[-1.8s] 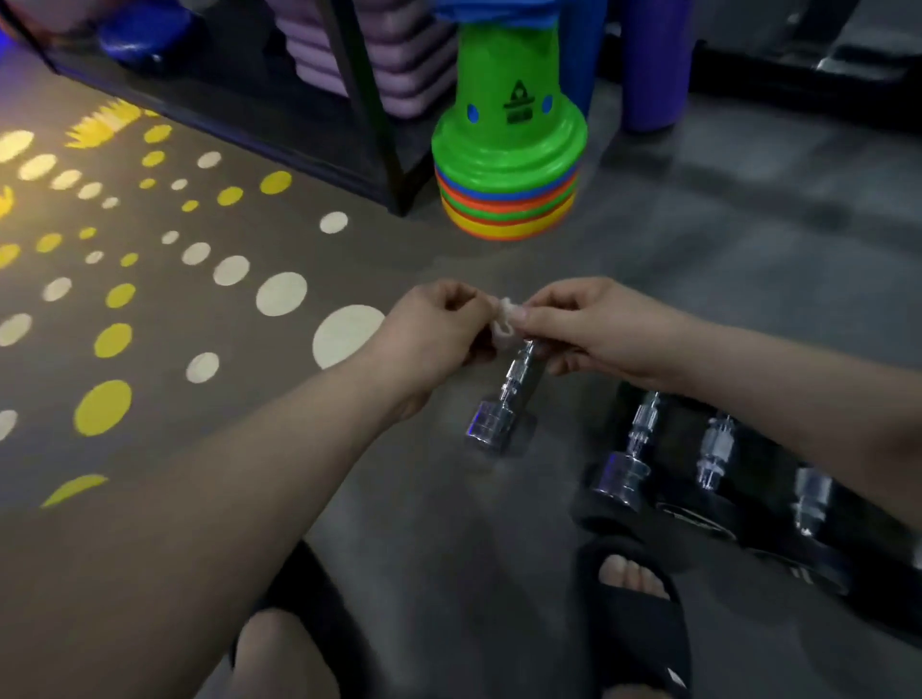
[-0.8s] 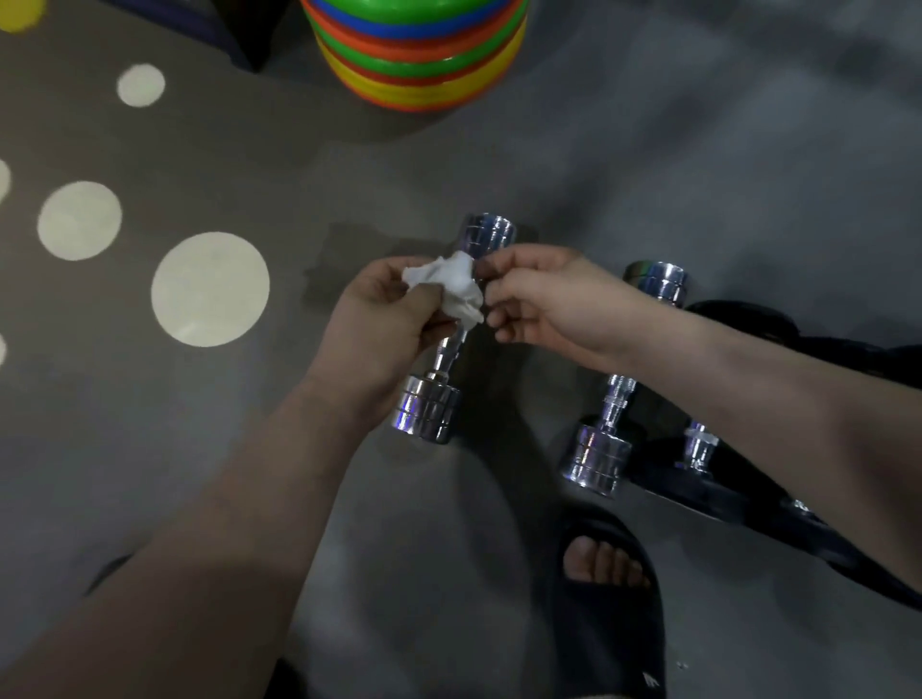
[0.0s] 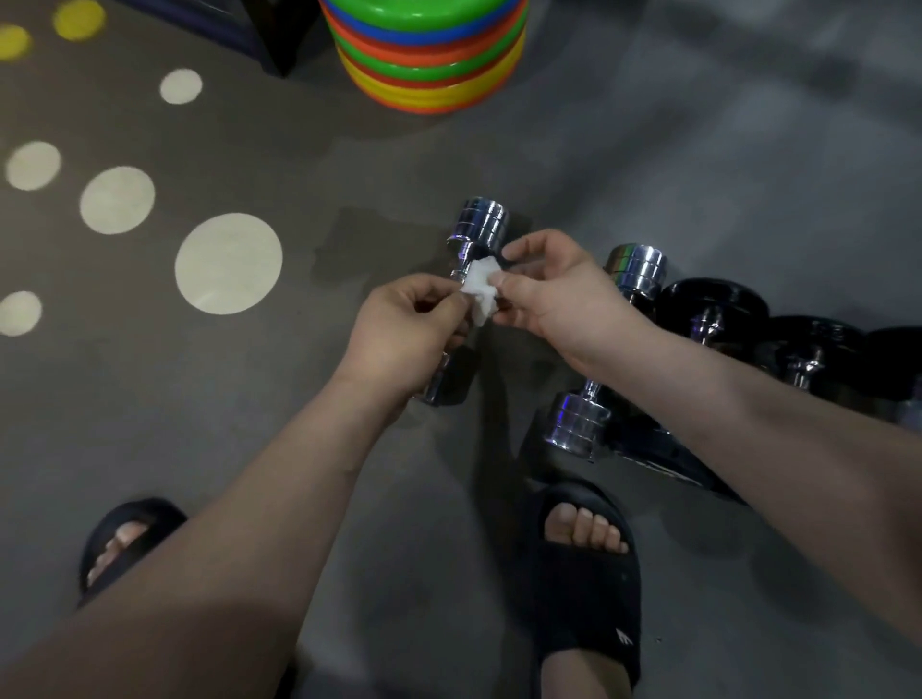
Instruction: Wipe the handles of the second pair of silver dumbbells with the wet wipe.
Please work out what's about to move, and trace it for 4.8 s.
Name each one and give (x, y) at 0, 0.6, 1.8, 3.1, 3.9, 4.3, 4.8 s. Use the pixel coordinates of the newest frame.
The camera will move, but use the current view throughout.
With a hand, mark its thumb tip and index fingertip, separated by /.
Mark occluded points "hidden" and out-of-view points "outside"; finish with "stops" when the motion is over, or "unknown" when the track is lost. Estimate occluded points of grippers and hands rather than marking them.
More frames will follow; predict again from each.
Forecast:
white wet wipe: (481, 287) (483, 276) (433, 259) (422, 290) (422, 302) (430, 291) (429, 306)
small silver dumbbell: (458, 293) (452, 293) (432, 288) (429, 294) (435, 285) stops
left hand: (461, 298)/(469, 300) (450, 373)/(424, 367) (425, 367)/(395, 351) (425, 368)/(390, 350) (429, 371)/(387, 346) (434, 370)/(384, 338) (433, 372)/(379, 332)
right hand: (495, 277)/(500, 265) (483, 279)/(478, 272) (446, 259)/(445, 265) (442, 289)/(431, 284) (434, 317)/(434, 312) (440, 297)/(430, 279) (442, 321)/(431, 305)

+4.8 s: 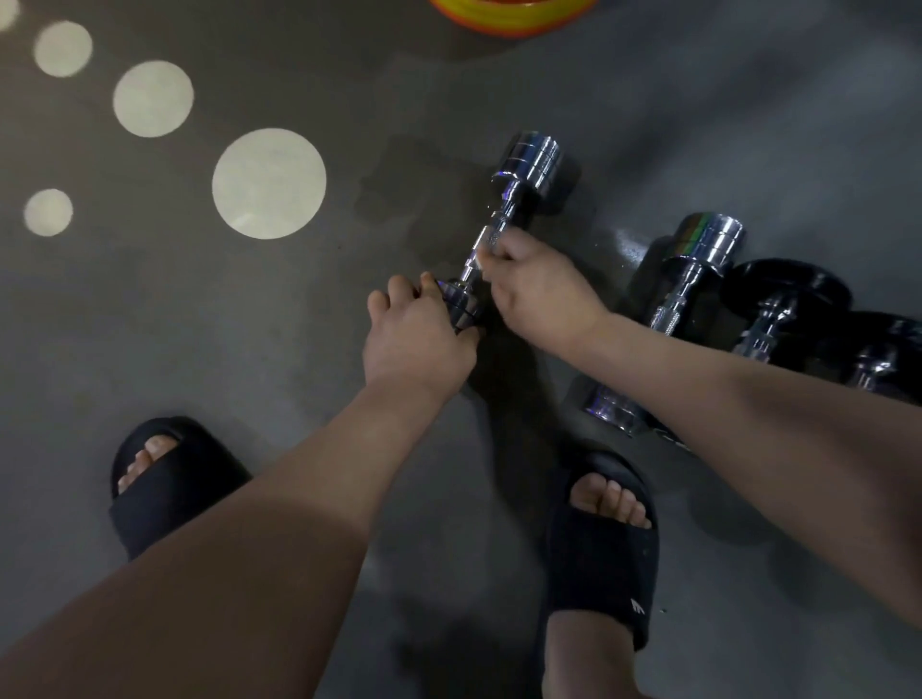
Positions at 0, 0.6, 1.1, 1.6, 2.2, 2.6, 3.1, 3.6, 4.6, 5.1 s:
white wet wipe: (483, 255) (495, 246) (505, 252) (493, 255) (508, 246) (515, 221) (519, 218) (519, 236) (527, 235) (527, 225)
small silver dumbbell: (493, 235) (488, 237) (495, 241) (498, 243) (503, 243) (507, 243) (510, 243) (514, 246) stops
left hand: (479, 326)/(425, 277) (471, 323)/(423, 277) (467, 329)/(434, 276) (473, 323)/(452, 318) (476, 331)/(448, 331) (484, 333)/(455, 335) (490, 336)/(461, 329) (500, 339)/(465, 321) stops
right hand: (496, 274)/(483, 255) (510, 239)/(499, 236) (504, 261)/(500, 247) (493, 253)/(499, 255) (518, 243)/(513, 244) (518, 218)/(522, 214) (528, 219)/(518, 206) (526, 230)/(525, 227) (528, 241)/(526, 229) (536, 228)/(531, 229)

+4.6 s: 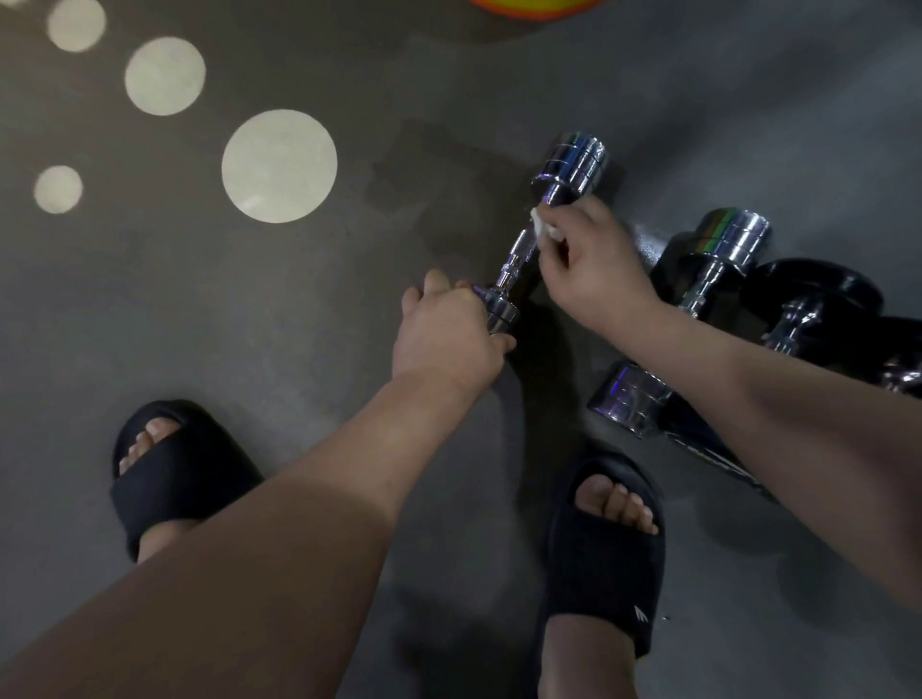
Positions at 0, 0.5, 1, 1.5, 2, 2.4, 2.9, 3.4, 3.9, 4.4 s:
white wet wipe: (542, 226) (542, 216) (516, 250) (532, 230) (507, 271) (506, 274) (559, 223) (561, 233) (542, 269) (564, 252)
small silver dumbbell: (530, 238) (530, 239) (530, 239) (529, 240) (530, 239) (529, 240) (541, 246) (558, 252) (561, 256) (568, 255)
left hand: (513, 336)/(474, 311) (514, 337)/(473, 310) (515, 338)/(472, 309) (515, 339)/(473, 311) (516, 341)/(471, 313) (515, 339)/(468, 309) (500, 319)/(482, 307) (536, 342)/(509, 328) (543, 346)/(510, 330) (543, 339)/(517, 337)
right hand: (542, 232)/(540, 220) (551, 219)/(546, 220) (523, 255)/(522, 257) (539, 232)/(535, 229) (515, 278)/(509, 273) (515, 273)/(508, 267) (561, 220)/(554, 216) (565, 231)/(561, 234) (537, 283)/(541, 287) (564, 246)/(565, 258)

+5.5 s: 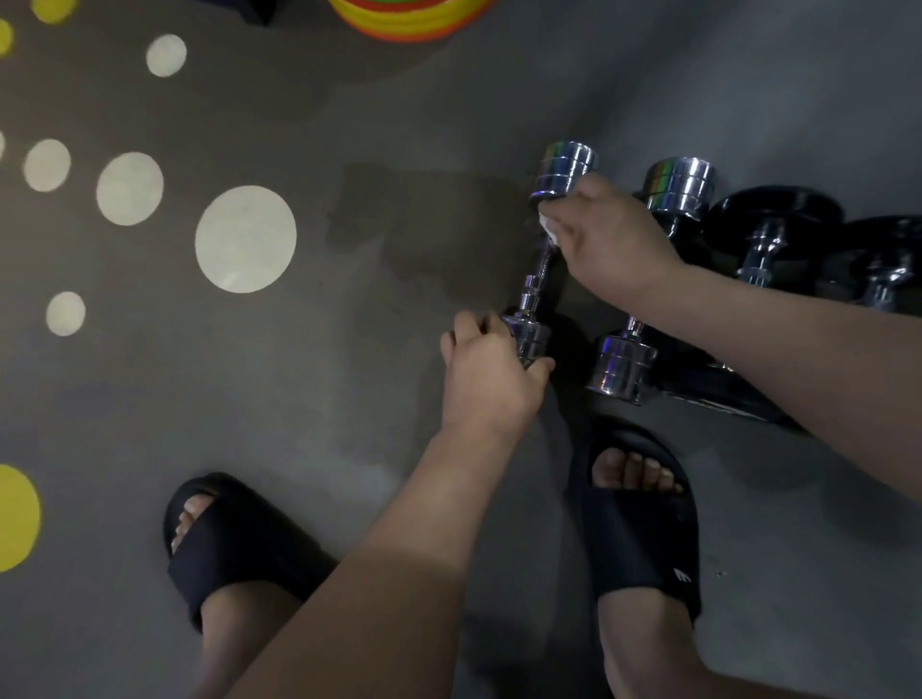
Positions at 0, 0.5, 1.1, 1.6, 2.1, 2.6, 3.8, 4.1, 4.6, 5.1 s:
white wet wipe: (549, 226) (556, 209) (544, 247) (556, 256) (572, 231) (569, 232) (549, 247) (570, 213) (544, 291) (545, 295)
small silver dumbbell: (542, 257) (547, 240) (554, 245) (560, 247) (558, 249) (559, 248) (561, 248) (562, 250) (564, 249) (556, 249)
left hand: (549, 357)/(504, 335) (544, 339)/(503, 314) (545, 342)/(496, 292) (553, 346)/(500, 293) (552, 343)/(497, 290) (552, 344)/(497, 291) (561, 347)/(503, 294) (562, 349)/(503, 293) (565, 350)/(505, 293) (551, 341)/(493, 291)
right hand: (552, 220)/(555, 224) (560, 206)/(557, 211) (556, 251)/(556, 258) (564, 253)/(565, 264) (577, 229)/(567, 224) (565, 235)/(565, 222) (553, 241)/(555, 252) (574, 210)/(573, 220) (544, 292)/(543, 293) (558, 301)/(555, 305)

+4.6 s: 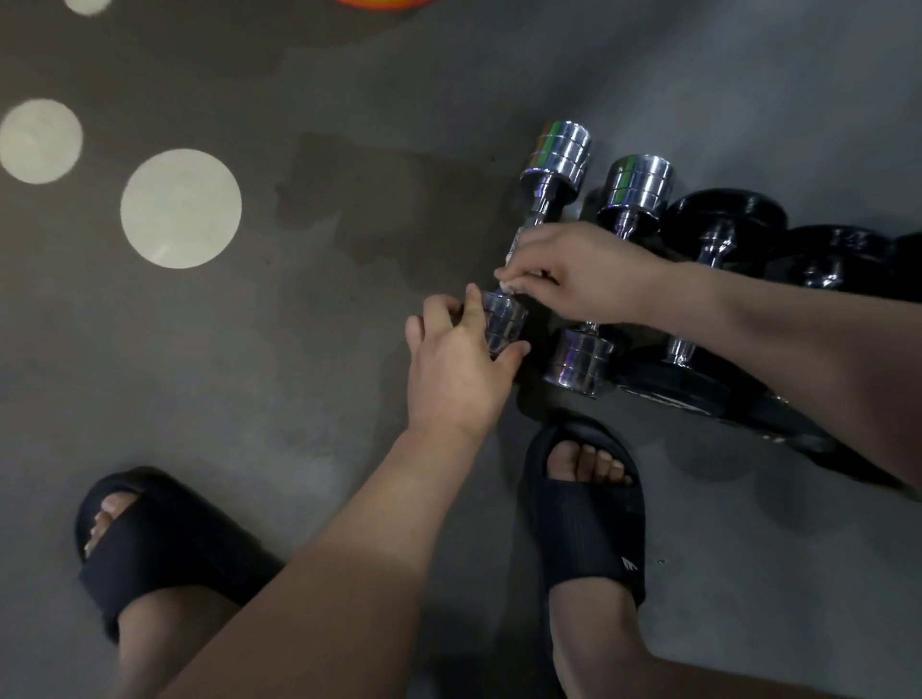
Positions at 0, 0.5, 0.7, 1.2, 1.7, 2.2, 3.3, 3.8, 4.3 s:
white wet wipe: (506, 281) (507, 286) (506, 283) (508, 237) (507, 240) (513, 226) (506, 254) (525, 236) (490, 197)
small silver dumbbell: (527, 239) (519, 238) (511, 235) (518, 237) (520, 236) (521, 235) (522, 237) (523, 239) (487, 223)
left hand: (525, 342)/(466, 282) (511, 332)/(453, 279) (493, 325)/(447, 280) (509, 330)/(453, 279) (515, 329)/(457, 277) (517, 330)/(458, 279) (517, 337)/(472, 308) (522, 331)/(464, 283) (459, 307)/(443, 304)
right hand: (505, 282)/(504, 283) (519, 292)/(516, 296) (520, 290)/(523, 293) (514, 233)/(521, 240) (511, 231)/(514, 243) (520, 217)/(520, 230) (505, 250)/(513, 259) (536, 236)/(538, 249) (492, 190)/(494, 195)

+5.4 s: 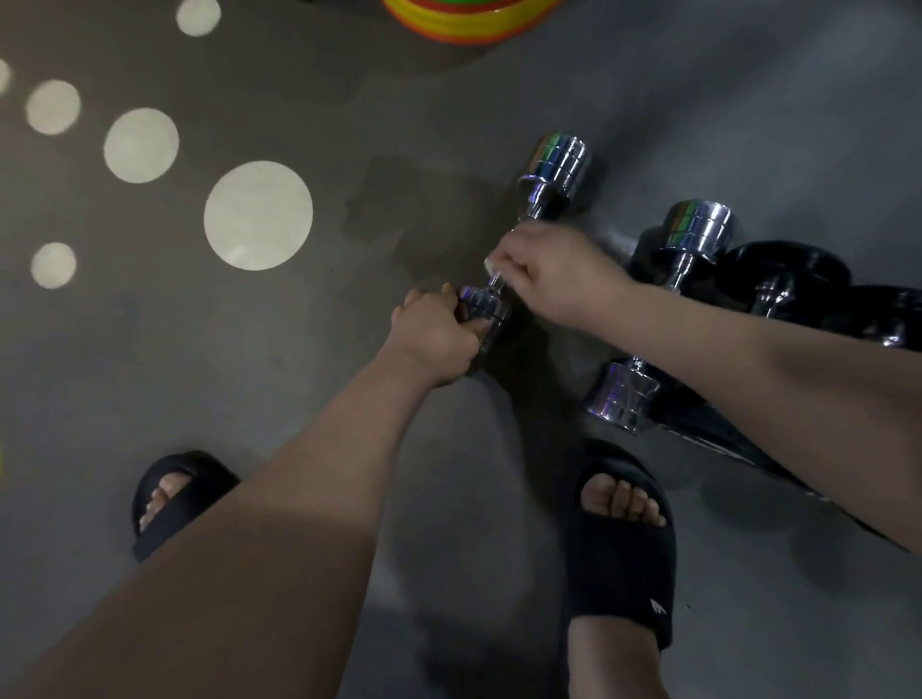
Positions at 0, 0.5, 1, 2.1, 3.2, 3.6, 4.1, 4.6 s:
white wet wipe: (491, 267) (503, 275) (494, 247) (542, 215) (515, 286) (488, 280) (529, 290) (541, 293)
small silver dumbbell: (514, 242) (513, 242) (504, 238) (517, 243) (518, 242) (525, 244) (550, 255) (565, 263)
left hand: (489, 321)/(463, 324) (471, 322)/(455, 330) (456, 310)/(455, 313) (475, 320)/(459, 324) (484, 324)/(458, 315) (493, 339)/(464, 293) (516, 347)/(487, 306) (547, 346)/(505, 324)
right hand: (496, 268)/(502, 275) (512, 280)/(505, 282) (500, 245)/(503, 257) (539, 214)/(545, 215) (510, 280)/(523, 288) (486, 275)/(496, 283) (539, 287)/(522, 274) (540, 279)/(536, 280)

